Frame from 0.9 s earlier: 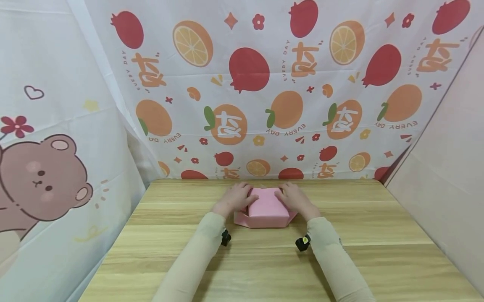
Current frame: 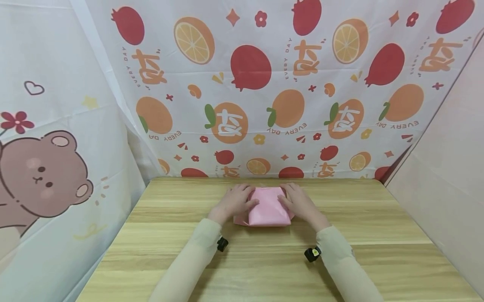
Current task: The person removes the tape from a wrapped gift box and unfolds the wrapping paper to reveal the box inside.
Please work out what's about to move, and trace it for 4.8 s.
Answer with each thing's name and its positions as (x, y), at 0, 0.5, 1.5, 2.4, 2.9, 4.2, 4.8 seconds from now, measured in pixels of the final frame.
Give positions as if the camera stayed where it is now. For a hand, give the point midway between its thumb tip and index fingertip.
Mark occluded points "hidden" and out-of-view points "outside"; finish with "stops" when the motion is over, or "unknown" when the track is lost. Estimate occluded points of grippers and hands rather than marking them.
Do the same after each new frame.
pink wrapping paper with beige underside: (268, 208) (268, 215) (268, 228) (269, 236) stops
left hand: (245, 195) (244, 206) (238, 252) (247, 271) (247, 265) (235, 241) (232, 217)
right hand: (267, 192) (272, 204) (288, 245) (265, 269) (269, 260) (277, 240) (278, 215)

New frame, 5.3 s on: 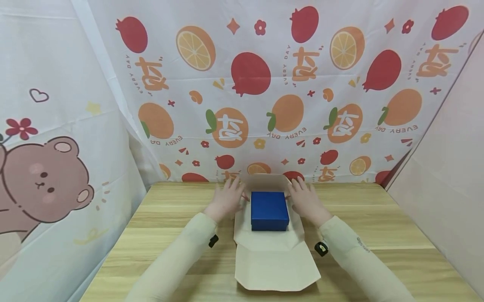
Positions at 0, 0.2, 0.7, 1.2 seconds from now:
left hand: (231, 195) (231, 189) (233, 186) (233, 195)
right hand: (278, 196) (278, 187) (275, 186) (273, 193)

